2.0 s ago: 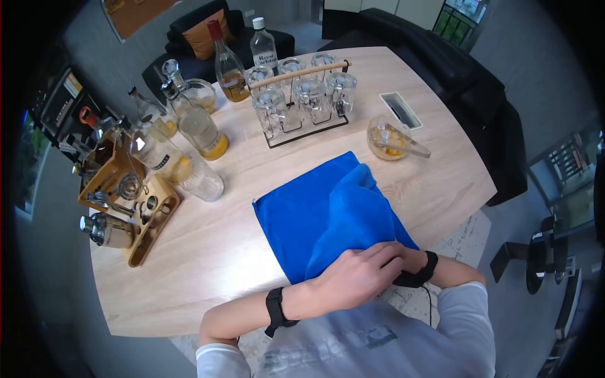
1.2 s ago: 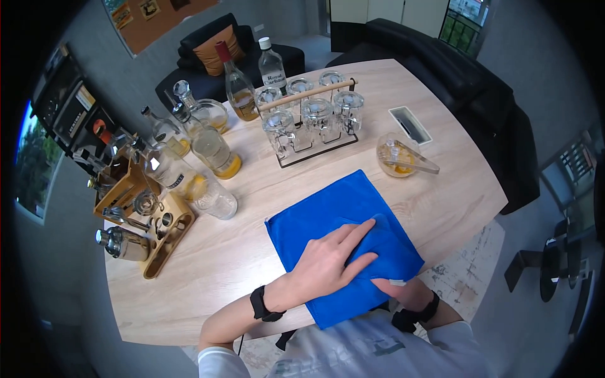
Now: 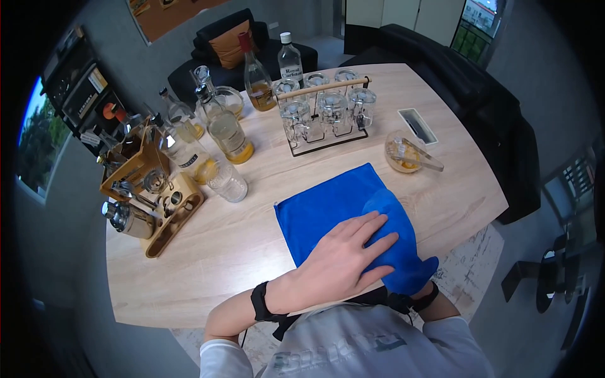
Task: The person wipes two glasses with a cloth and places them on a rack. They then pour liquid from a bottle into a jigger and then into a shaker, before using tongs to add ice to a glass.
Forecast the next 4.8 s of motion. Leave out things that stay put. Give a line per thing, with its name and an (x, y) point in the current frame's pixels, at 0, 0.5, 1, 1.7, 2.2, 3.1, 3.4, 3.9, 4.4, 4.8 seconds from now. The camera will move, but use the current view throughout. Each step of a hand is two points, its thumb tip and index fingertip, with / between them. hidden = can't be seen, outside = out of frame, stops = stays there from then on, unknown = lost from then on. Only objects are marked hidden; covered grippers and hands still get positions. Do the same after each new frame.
blue microfiber cloth: (364, 217) (361, 226) (362, 223) (366, 210) (360, 217) (341, 234) (334, 233) (337, 241) (336, 235) (348, 240)
clear faceted drinking glass: (296, 120) (296, 120) (296, 120) (299, 114) (285, 126) (301, 247) (303, 255) (297, 258) (304, 257) (319, 266)
left hand: (385, 269)/(397, 233) (349, 228)/(354, 195) (309, 125)/(280, 97) (314, 114)/(289, 99) (268, 121)/(259, 105) (292, 268)/(280, 220) (289, 270)/(280, 237) (290, 284)/(277, 228) (297, 277)/(285, 235) (306, 291)/(284, 240)
right hand: (369, 243)/(365, 215) (372, 228)/(365, 217) (387, 230)/(389, 219) (381, 220)/(380, 212) (373, 222)/(368, 209) (327, 272)/(308, 253) (310, 285)/(293, 256) (325, 267)/(308, 266) (327, 246)/(305, 251) (346, 252)/(314, 258)

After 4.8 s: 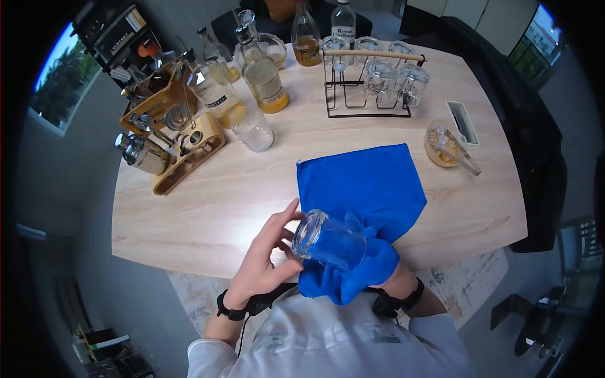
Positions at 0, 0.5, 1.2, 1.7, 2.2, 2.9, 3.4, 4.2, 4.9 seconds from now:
blue microfiber cloth: (367, 219) (395, 217) (379, 191) (373, 159) (372, 174) (363, 155) (363, 158) (361, 159) (373, 165)
clear faceted drinking glass: (330, 240) (375, 250) (324, 174) (317, 148) (319, 146) (311, 137) (310, 148) (310, 150) (318, 141)
left hand: (309, 265)/(299, 203) (353, 262)/(355, 214) (292, 181)/(297, 135) (290, 168)/(302, 104) (298, 155)/(294, 114) (269, 150)/(287, 117) (299, 184)/(297, 105) (307, 187)/(303, 109) (297, 172)/(295, 102)
right hand: (362, 232)/(326, 230) (392, 293)/(369, 223) (352, 228)/(320, 183) (349, 160)/(298, 158) (343, 158)/(318, 155) (332, 181)/(300, 157) (333, 179)/(298, 167) (331, 178)/(295, 163) (323, 182)/(306, 160)

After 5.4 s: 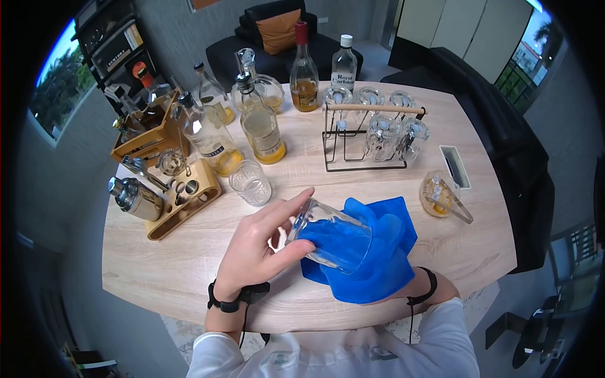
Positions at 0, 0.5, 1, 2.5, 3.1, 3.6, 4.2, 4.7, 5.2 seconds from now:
blue microfiber cloth: (381, 251) (379, 251) (380, 249) (381, 243) (370, 254) (377, 245) (375, 244) (353, 254) (355, 251)
clear faceted drinking glass: (331, 236) (333, 228) (327, 237) (329, 233) (336, 227) (323, 239) (322, 229) (316, 225) (342, 205)
left hand: (315, 252)/(307, 196) (311, 258)/(311, 188) (311, 264)/(309, 190) (318, 249)/(307, 188) (324, 272)/(309, 182) (329, 269)/(315, 193) (322, 252)/(307, 183) (320, 246)/(309, 185) (321, 248)/(296, 169)
right hand: (333, 255)/(320, 235) (357, 268)/(319, 238) (322, 272)/(307, 231) (325, 261)/(308, 232) (352, 273)/(325, 233) (319, 272)/(301, 238) (321, 256)/(305, 228) (324, 265)/(304, 233) (353, 254)/(347, 210)

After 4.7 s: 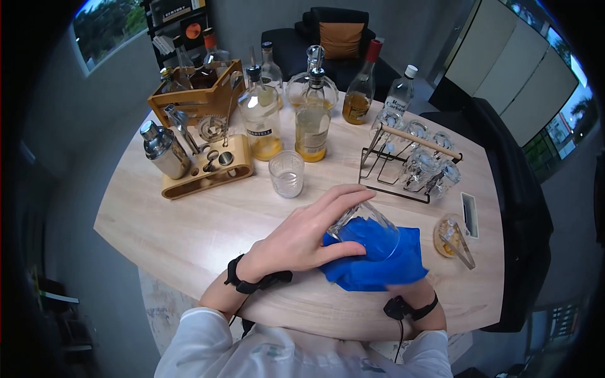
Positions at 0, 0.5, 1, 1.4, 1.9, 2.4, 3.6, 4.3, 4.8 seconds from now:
blue microfiber cloth: (386, 265) (380, 264) (380, 267) (384, 259) (392, 259) (389, 263) (383, 259) (398, 253) (404, 264)
clear faceted drinking glass: (365, 230) (380, 220) (364, 230) (357, 235) (361, 232) (356, 244) (374, 222) (364, 225) (370, 242)
left hand: (363, 249)/(367, 193) (360, 252)/(363, 175) (356, 269)/(351, 182) (359, 266)/(354, 175) (358, 266)/(363, 172) (294, 172)/(305, 168) (289, 168)/(288, 185) (342, 214)/(350, 184) (377, 255)/(365, 191)
right hand: (357, 268)/(345, 234) (377, 267)/(382, 225) (350, 276)/(346, 237) (338, 266)/(334, 237) (344, 260)/(340, 236) (365, 276)/(347, 241) (390, 257)/(376, 217) (365, 260)/(360, 265) (371, 286)/(367, 284)

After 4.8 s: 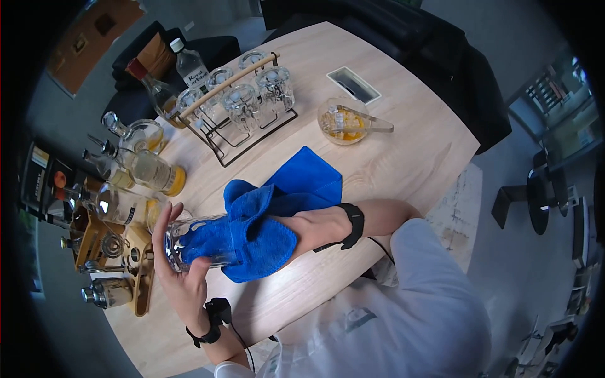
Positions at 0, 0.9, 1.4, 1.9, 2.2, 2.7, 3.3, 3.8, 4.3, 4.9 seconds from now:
blue microfiber cloth: (267, 219) (271, 223) (272, 233) (267, 227) (267, 233) (265, 235) (256, 240) (239, 238) (248, 247) (245, 249)
clear faceted drinking glass: (201, 244) (212, 284) (212, 289) (207, 278) (209, 281) (206, 278) (201, 285) (181, 272) (210, 288) (203, 281)
left hand: (208, 254)/(166, 208) (195, 289)/(189, 260) (232, 322)/(174, 265) (165, 300)/(189, 256) (206, 297)/(184, 260) (160, 313)/(192, 260) (204, 308)/(171, 268) (179, 281)/(155, 259) (229, 292)/(195, 263) (204, 279)/(192, 258)
right hand: (247, 272)/(246, 271) (287, 284)/(282, 274) (271, 306)/(264, 294) (276, 297)/(258, 284) (264, 300)/(242, 285) (275, 295)/(253, 277) (251, 304)/(247, 299) (276, 253)/(251, 218) (234, 287)/(200, 267) (224, 295)/(203, 275)

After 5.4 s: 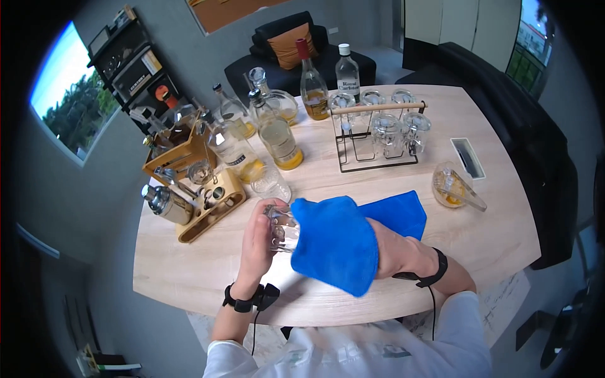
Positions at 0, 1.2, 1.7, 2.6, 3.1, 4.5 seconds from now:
blue microfiber cloth: (340, 238) (350, 244) (341, 239) (375, 251) (347, 240) (343, 241)
clear faceted drinking glass: (285, 230) (302, 263) (286, 222) (269, 222) (290, 242) (295, 228)
left hand: (260, 210)/(282, 205) (316, 280)/(304, 236) (284, 227)/(285, 196) (235, 214)/(248, 193) (304, 247)/(292, 211) (293, 236)/(299, 209)
right hand: (340, 277)/(320, 244) (340, 276)/(323, 242) (329, 269)/(312, 244) (332, 271)/(340, 237) (325, 269)/(307, 241) (343, 254)/(338, 230)

